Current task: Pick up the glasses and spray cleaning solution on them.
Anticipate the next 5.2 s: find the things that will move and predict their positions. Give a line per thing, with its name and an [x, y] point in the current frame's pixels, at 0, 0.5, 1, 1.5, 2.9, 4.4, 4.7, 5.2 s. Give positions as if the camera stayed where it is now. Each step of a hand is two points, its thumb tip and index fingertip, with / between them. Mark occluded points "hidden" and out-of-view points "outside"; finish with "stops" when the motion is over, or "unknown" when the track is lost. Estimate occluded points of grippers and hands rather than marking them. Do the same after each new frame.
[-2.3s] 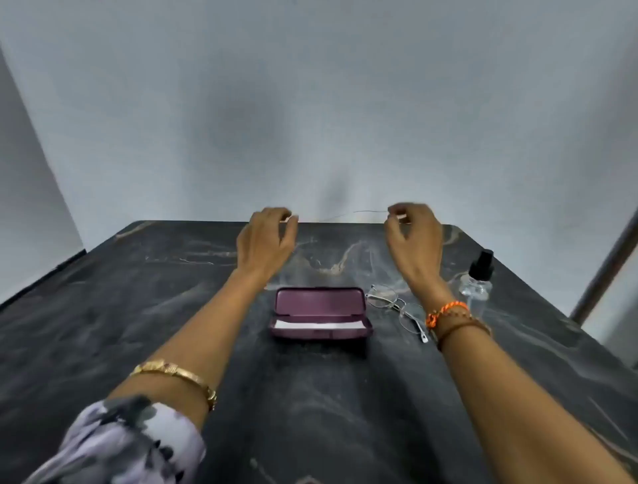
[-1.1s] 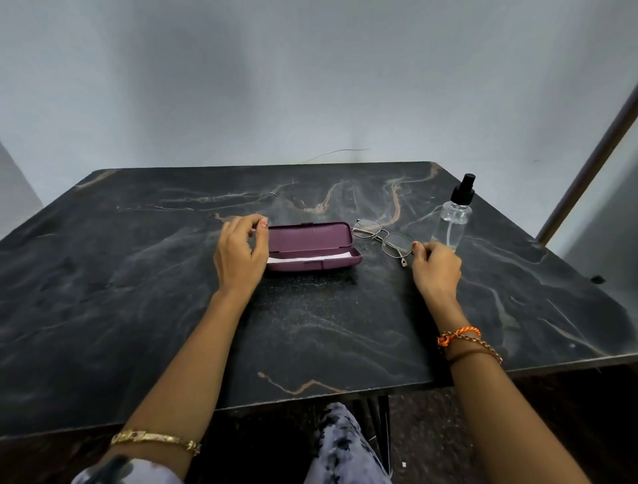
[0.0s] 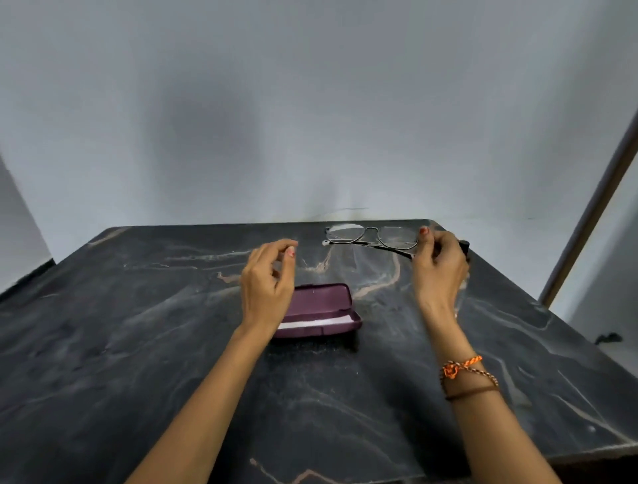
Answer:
metal-framed glasses: [372, 237] [361, 225] [368, 230] [358, 236] [395, 240] [394, 215] [396, 213] [397, 224]
clear spray bottle with black nozzle: [462, 279] [462, 279] [462, 279] [462, 279] hidden [451, 279] [446, 273] [421, 262]
left hand: [289, 246]/[296, 242] [319, 227]/[323, 217] [327, 241]/[315, 219] [325, 240]/[329, 232] [346, 239]/[355, 239] [356, 227]/[356, 224] [358, 223]/[358, 220] [360, 229]/[360, 227]
right hand: [427, 226]/[416, 242] [409, 222]/[402, 233] [417, 227]/[411, 239] [405, 226]/[399, 233] [449, 216]/[441, 220] [429, 259]/[462, 234] [425, 267]/[448, 233] [399, 251]/[414, 215]

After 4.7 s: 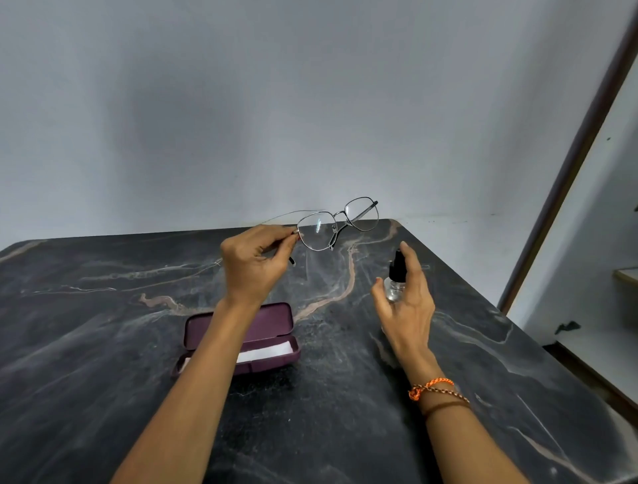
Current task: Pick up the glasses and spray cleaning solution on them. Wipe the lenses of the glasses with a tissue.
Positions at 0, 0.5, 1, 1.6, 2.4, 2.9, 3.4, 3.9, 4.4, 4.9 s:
metal-framed glasses: [339, 222] [339, 234] [340, 235] [337, 234] [337, 235] [336, 233] [328, 229] [316, 233] [210, 215] [201, 226]
clear spray bottle with black nozzle: [396, 289] [359, 285] [364, 284] [381, 281] [395, 280] [404, 282] [395, 292] [401, 295] stops
left hand: [293, 236]/[292, 232] [295, 243]/[294, 240] [297, 243]/[295, 240] [290, 238]/[289, 236] [290, 240]/[287, 237] [288, 239]/[284, 235] [280, 237]/[277, 231] [264, 236]/[260, 231] [147, 224]/[141, 222] [140, 235]/[134, 230]
right hand: [376, 281]/[399, 242] [338, 269]/[353, 226] [341, 269]/[356, 224] [362, 263]/[386, 224] [378, 259]/[403, 226] [390, 263]/[419, 229] [376, 275]/[415, 247] [390, 268]/[435, 252] [285, 325]/[279, 329] [280, 346]/[285, 344]

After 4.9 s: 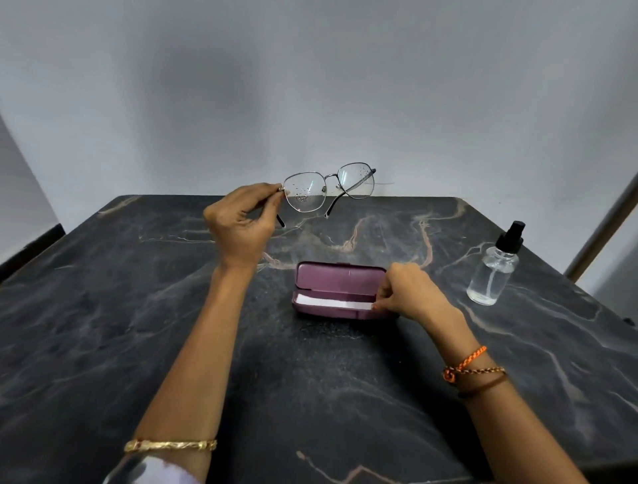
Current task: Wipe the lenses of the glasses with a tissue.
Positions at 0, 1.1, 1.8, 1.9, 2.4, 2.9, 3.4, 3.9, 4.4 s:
metal-framed glasses: [330, 186] [337, 194] [358, 201] [367, 202] [402, 229] [408, 240] [398, 227] [403, 229] [397, 233]
white tissue: [337, 303] [376, 252] [404, 220] [409, 221] [419, 231] [416, 237] [412, 225] [420, 218] [419, 227]
left hand: [278, 190]/[273, 186] [285, 196]/[280, 192] [310, 204]/[308, 198] [322, 203]/[318, 202] [358, 229]/[356, 225] [363, 246]/[364, 241] [354, 236]/[351, 233] [355, 241]/[354, 236] [348, 239]/[349, 235]
right hand: [376, 303]/[380, 301] [398, 240]/[371, 238] [405, 214]/[408, 207] [408, 212]/[408, 209] [419, 219]/[415, 222] [449, 218]/[421, 224] [420, 222]/[413, 219] [422, 221]/[423, 217] [409, 229]/[419, 223]

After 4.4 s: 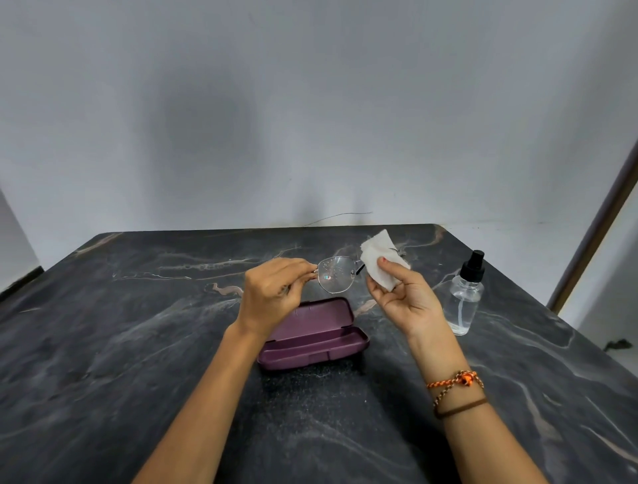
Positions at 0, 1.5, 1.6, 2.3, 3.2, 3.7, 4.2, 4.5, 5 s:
left hand: [311, 274]/[311, 270] [308, 277]/[310, 271] [307, 275]/[309, 270] [301, 270]/[303, 265] [300, 271]/[302, 265] [301, 271]/[303, 266] [302, 275]/[304, 272] [299, 270]/[299, 267] [309, 275]/[306, 273]

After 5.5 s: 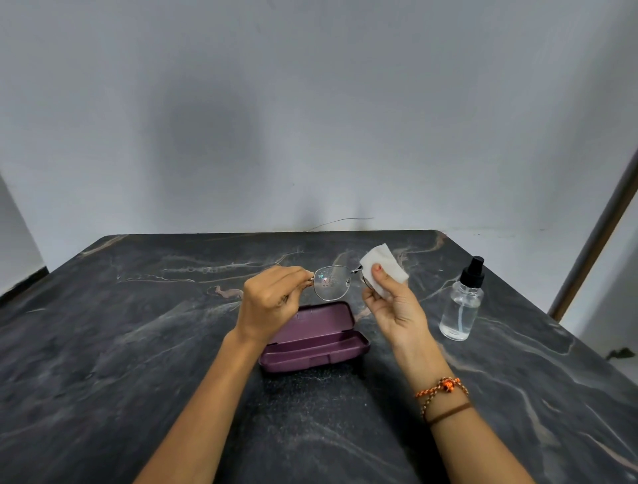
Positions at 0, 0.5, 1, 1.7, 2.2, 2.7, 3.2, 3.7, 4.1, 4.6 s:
metal-framed glasses: [355, 275] [362, 279] [337, 267] [324, 262] [324, 259] [346, 266] [356, 270] [357, 263] stops
white tissue: [383, 268] [389, 265] [367, 266] [362, 268] [347, 281] [338, 272] [348, 272] [338, 269] [340, 275] [342, 276]
left hand: [306, 282]/[308, 276] [313, 284]/[315, 280] [294, 263]/[291, 264] [275, 260]/[277, 255] [278, 262]/[278, 256] [302, 272]/[302, 269] [323, 286]/[324, 283] [312, 272]/[317, 276] [313, 275]/[320, 279] [311, 279]/[320, 278]
right hand: [368, 270]/[378, 262] [374, 263]/[380, 260] [365, 264]/[363, 261] [365, 266]/[355, 259] [356, 276]/[340, 272] [344, 269]/[330, 261] [345, 272]/[337, 266] [341, 273]/[331, 267] [337, 277]/[336, 269] [335, 279]/[339, 271]

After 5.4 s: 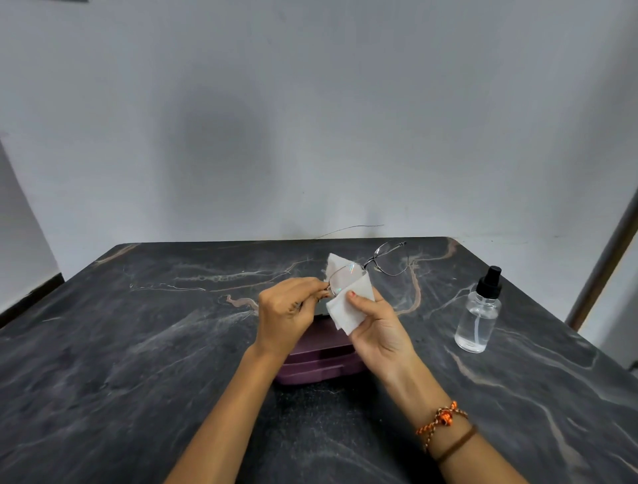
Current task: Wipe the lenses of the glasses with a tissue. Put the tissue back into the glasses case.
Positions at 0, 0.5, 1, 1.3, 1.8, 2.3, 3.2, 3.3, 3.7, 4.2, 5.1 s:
metal-framed glasses: [366, 269] [374, 279] [379, 281] [379, 289] [379, 288] [381, 279] [380, 288] [380, 286] [377, 283] [363, 278] [345, 275]
white tissue: [349, 293] [351, 296] [359, 284] [355, 291] [355, 291] [363, 285] [356, 289] [356, 292] [354, 304] [356, 296] [401, 314]
left hand: [319, 288]/[323, 285] [316, 291]/[327, 290] [325, 295]/[331, 291] [326, 288]/[329, 290] [325, 290]/[330, 292] [329, 295]/[336, 295] [327, 301]/[331, 297] [325, 301]/[331, 298] [321, 293]/[329, 292] [311, 282]/[314, 286] [294, 276]/[296, 272]
right hand: [344, 294]/[337, 274] [342, 292]/[338, 279] [358, 280]/[354, 274] [352, 280]/[341, 282] [350, 284]/[342, 283] [353, 285]/[351, 276] [347, 287]/[347, 280] [349, 286]/[346, 281] [342, 305]/[339, 290] [345, 290]/[342, 291] [399, 298]/[406, 298]

